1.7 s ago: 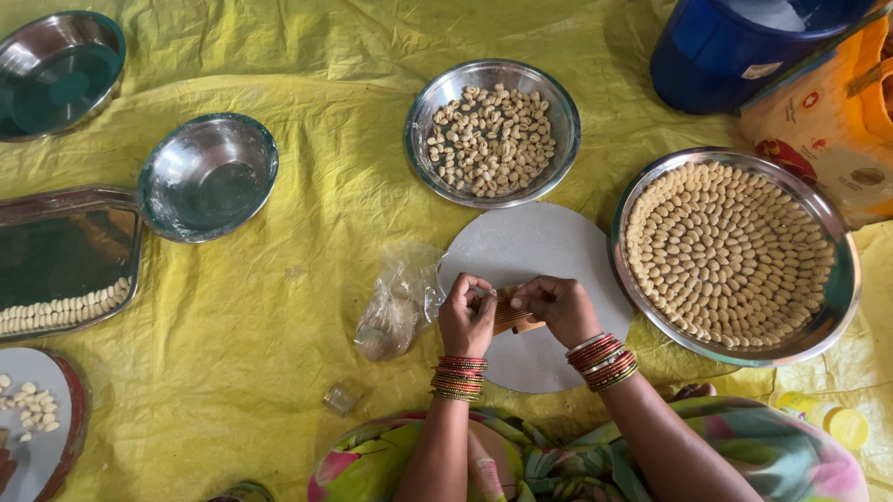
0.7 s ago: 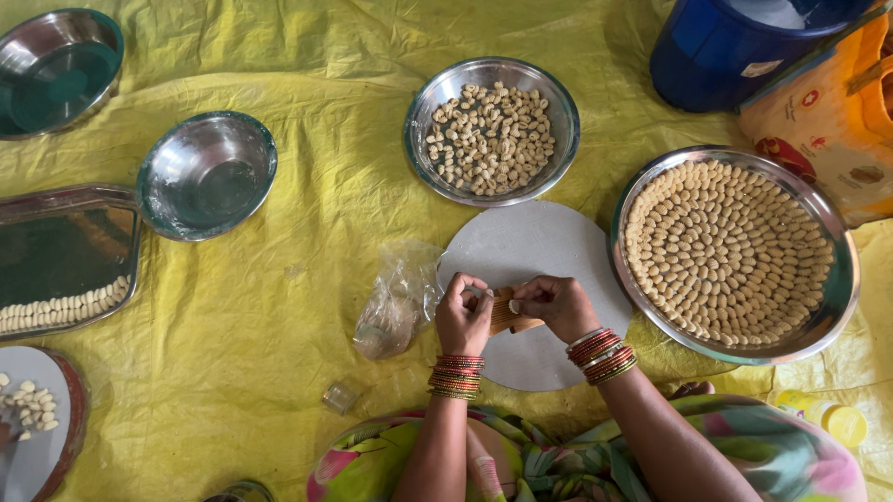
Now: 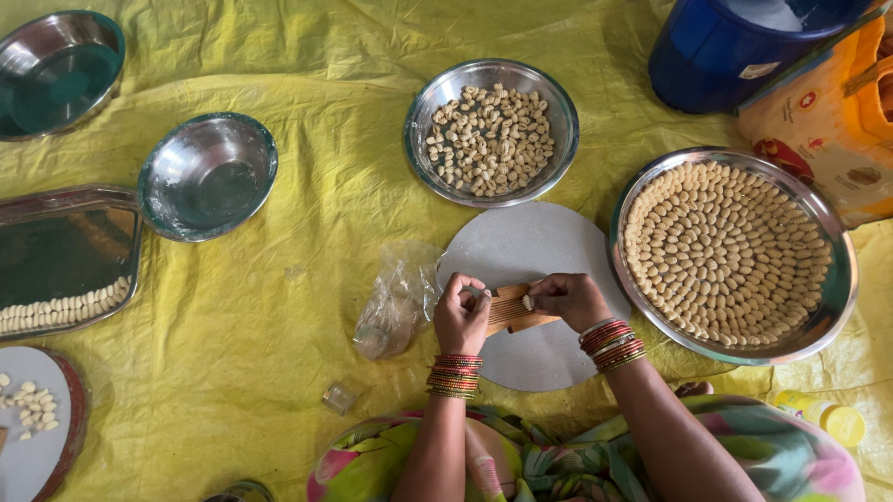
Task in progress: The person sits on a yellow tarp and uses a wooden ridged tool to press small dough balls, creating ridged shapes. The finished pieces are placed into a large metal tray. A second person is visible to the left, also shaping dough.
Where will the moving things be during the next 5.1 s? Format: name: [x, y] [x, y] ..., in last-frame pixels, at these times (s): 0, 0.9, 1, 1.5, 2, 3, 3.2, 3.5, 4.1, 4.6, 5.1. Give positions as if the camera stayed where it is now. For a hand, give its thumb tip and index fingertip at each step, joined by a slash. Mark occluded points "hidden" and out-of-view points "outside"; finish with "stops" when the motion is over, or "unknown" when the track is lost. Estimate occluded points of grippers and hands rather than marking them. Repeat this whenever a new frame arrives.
small dough piece: [527, 303] [524, 301] [521, 305] [524, 311] hidden hidden [497, 313] [501, 309] [509, 302] [528, 285] [536, 281]
left hand: [485, 291]/[479, 289] [481, 291]/[466, 291] [481, 290]/[463, 291] [476, 293]/[461, 297] [460, 312]/[451, 306] [498, 294]/[487, 265] [486, 278]/[502, 267] [502, 291]/[522, 289] [507, 293]/[515, 283] [510, 307]/[490, 267] [489, 317]/[469, 259]
right hand: [536, 303]/[533, 296] [525, 301]/[535, 291] [522, 307]/[533, 297] [523, 313]/[533, 301] [517, 365]/[516, 365] [505, 328]/[495, 309] [506, 323]/[494, 301] [510, 319]/[503, 306] [520, 305]/[509, 295] [530, 286]/[530, 277] [539, 284]/[533, 274]

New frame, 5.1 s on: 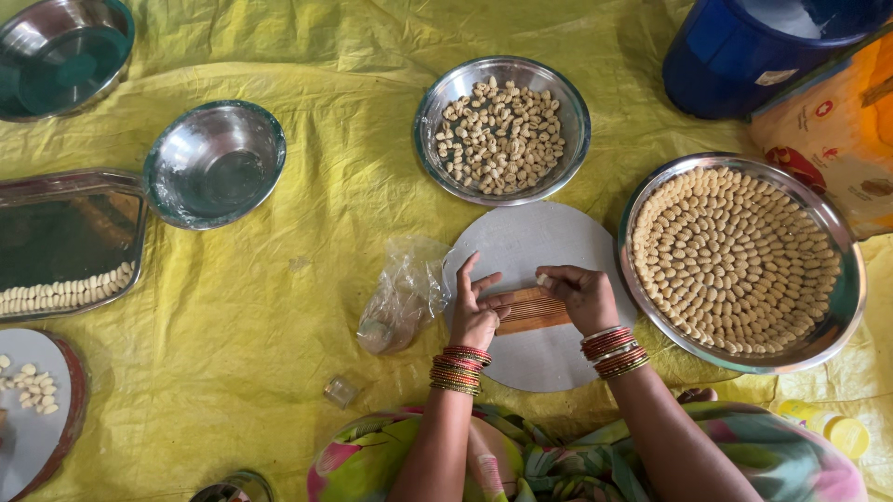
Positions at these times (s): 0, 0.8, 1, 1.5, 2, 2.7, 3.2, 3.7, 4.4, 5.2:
small dough piece: [543, 280] [552, 286] [538, 289] [557, 283] [533, 290] [518, 304] [527, 303] [536, 300] [530, 301] hidden
left hand: [494, 315]/[476, 256] [488, 331]/[473, 300] [468, 313]/[466, 297] [497, 333]/[478, 298] [503, 289]/[492, 309] [496, 290]/[490, 307] [496, 289]/[484, 310] [494, 290]/[483, 313] [492, 289]/[477, 310] [477, 302]/[481, 285]
right hand: [545, 283]/[540, 273] [554, 270]/[547, 276] [541, 288]/[540, 284] [559, 266]/[549, 281] [540, 290]/[532, 283] [523, 305]/[521, 297] [534, 302]/[532, 294] [546, 299]/[543, 293] [532, 304]/[539, 294] [522, 353]/[520, 346]

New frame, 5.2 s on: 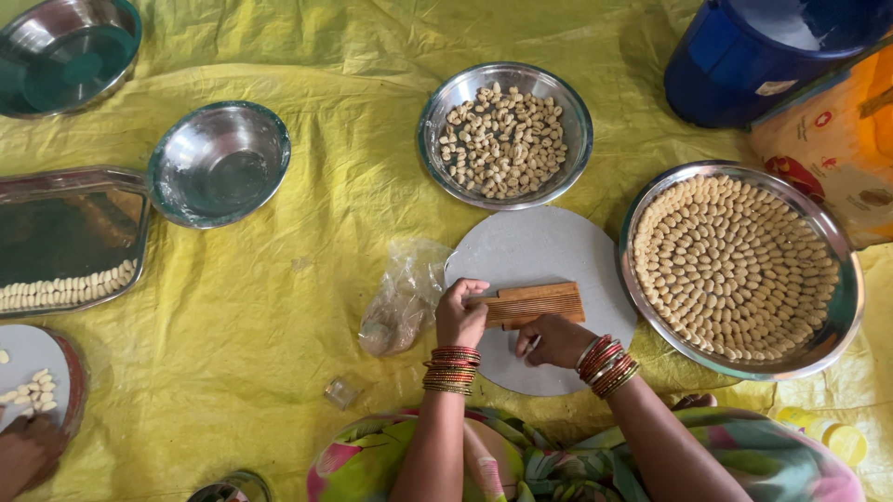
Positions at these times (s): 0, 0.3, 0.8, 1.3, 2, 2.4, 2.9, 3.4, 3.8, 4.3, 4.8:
small dough piece: hidden hidden [504, 314] [510, 312] [518, 309] [526, 303] [554, 281] [552, 277] [555, 282] stops
left hand: [477, 307]/[481, 290] [489, 307]/[492, 282] [498, 303]/[491, 260] [518, 299]/[530, 299] [519, 303]/[526, 319] [518, 299]/[519, 306] [493, 295]/[490, 280] [478, 290]/[490, 298] [478, 276]/[478, 301] [509, 335]/[473, 288] [479, 328]/[471, 300]
right hand: [522, 358]/[520, 352] [539, 287]/[548, 248] [509, 328]/[504, 303] [521, 317]/[518, 302] [527, 315]/[525, 303] [530, 309]/[531, 299] [555, 281]/[550, 270] [553, 279]/[550, 269] [555, 281]/[553, 275] stops

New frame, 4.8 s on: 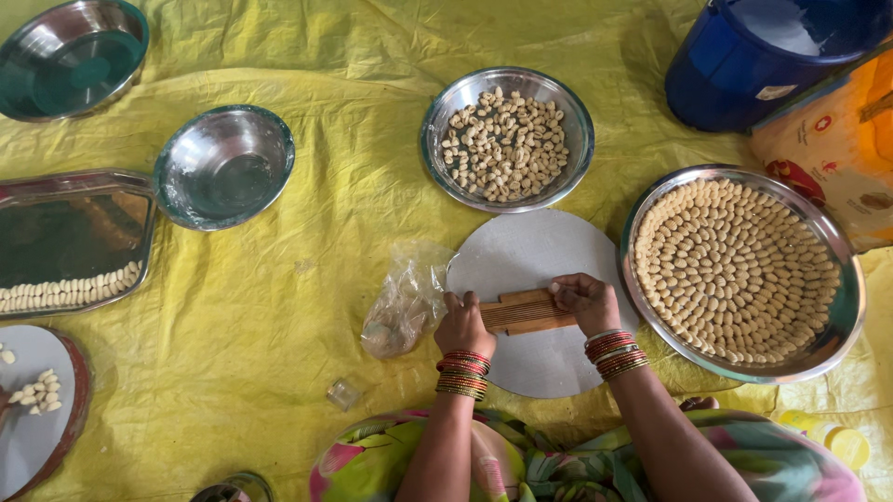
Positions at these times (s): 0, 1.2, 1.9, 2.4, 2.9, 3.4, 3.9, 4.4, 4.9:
small dough piece: [554, 287] [560, 289] [551, 289] [517, 316] [519, 316] [523, 314] [530, 311] [536, 309] [542, 307]
left hand: [478, 329]/[471, 301] [500, 293]/[497, 293] [495, 294]/[493, 291] [493, 297]/[492, 291] [494, 297]/[489, 288] stops
right hand: [555, 289]/[554, 284] [564, 287]/[560, 284] [554, 287]/[545, 285] [519, 316]/[516, 309] [523, 317]/[521, 308] [529, 313]/[525, 305] [539, 311]/[534, 301] [545, 309]/[540, 302] [550, 305]/[548, 303]

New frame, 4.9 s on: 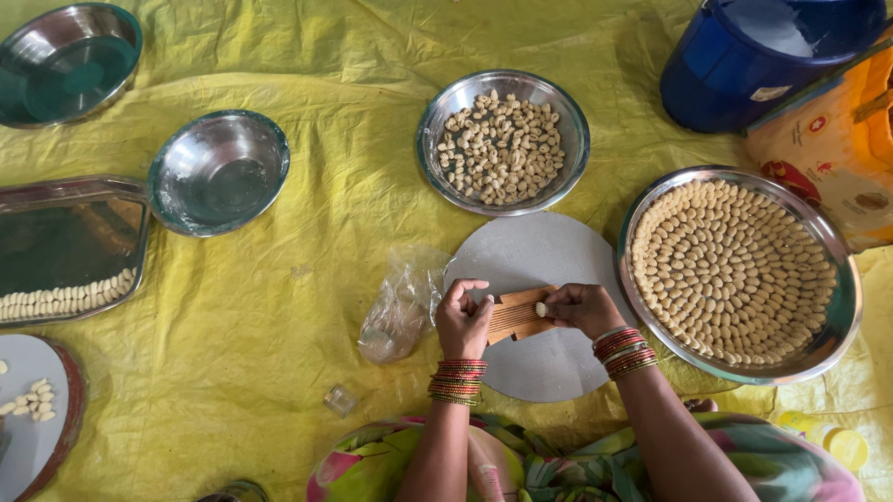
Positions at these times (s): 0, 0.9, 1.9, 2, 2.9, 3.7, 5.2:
small dough piece: [541, 308] [543, 309] hidden hidden [519, 302] [509, 317] [549, 283]
left hand: [487, 299]/[485, 286] [473, 299]/[462, 297] [492, 311]/[492, 277] [500, 315]/[494, 274] [505, 294]/[516, 296] [508, 318]/[511, 306] [480, 316]/[491, 299]
right hand: [550, 307]/[547, 304] [544, 311]/[555, 303] [525, 305]/[524, 270] [506, 329]/[498, 298] [525, 311]/[517, 294] [514, 325]/[513, 309] [557, 282]/[550, 278]

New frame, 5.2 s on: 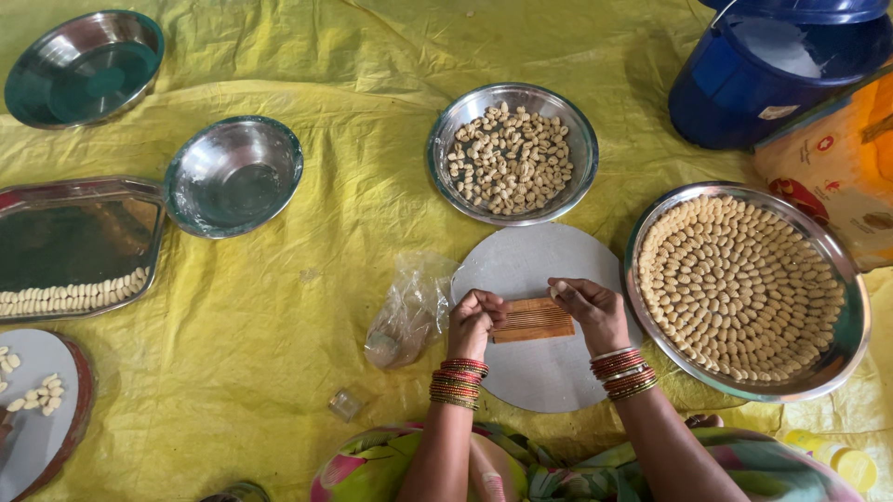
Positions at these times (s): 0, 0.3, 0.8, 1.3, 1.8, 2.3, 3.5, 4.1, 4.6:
small dough piece: [555, 290] [560, 294] [551, 295] [554, 293] [519, 317] [518, 304] [538, 304] [550, 299] [558, 294]
left hand: [486, 321]/[497, 304] [485, 327]/[492, 311] [488, 320]/[489, 300] [487, 322]/[490, 296] [506, 320]/[505, 284] [522, 318]/[521, 287] [488, 297]/[494, 298] [469, 314]/[448, 310] [474, 292]/[460, 308]
right hand: [563, 289]/[556, 285] [563, 291]/[559, 287] [551, 297]/[550, 291] [555, 290]/[549, 294] [521, 316]/[509, 313] [529, 303]/[521, 313] [540, 307]/[536, 299] [552, 298]/[548, 296] [559, 291]/[558, 293]

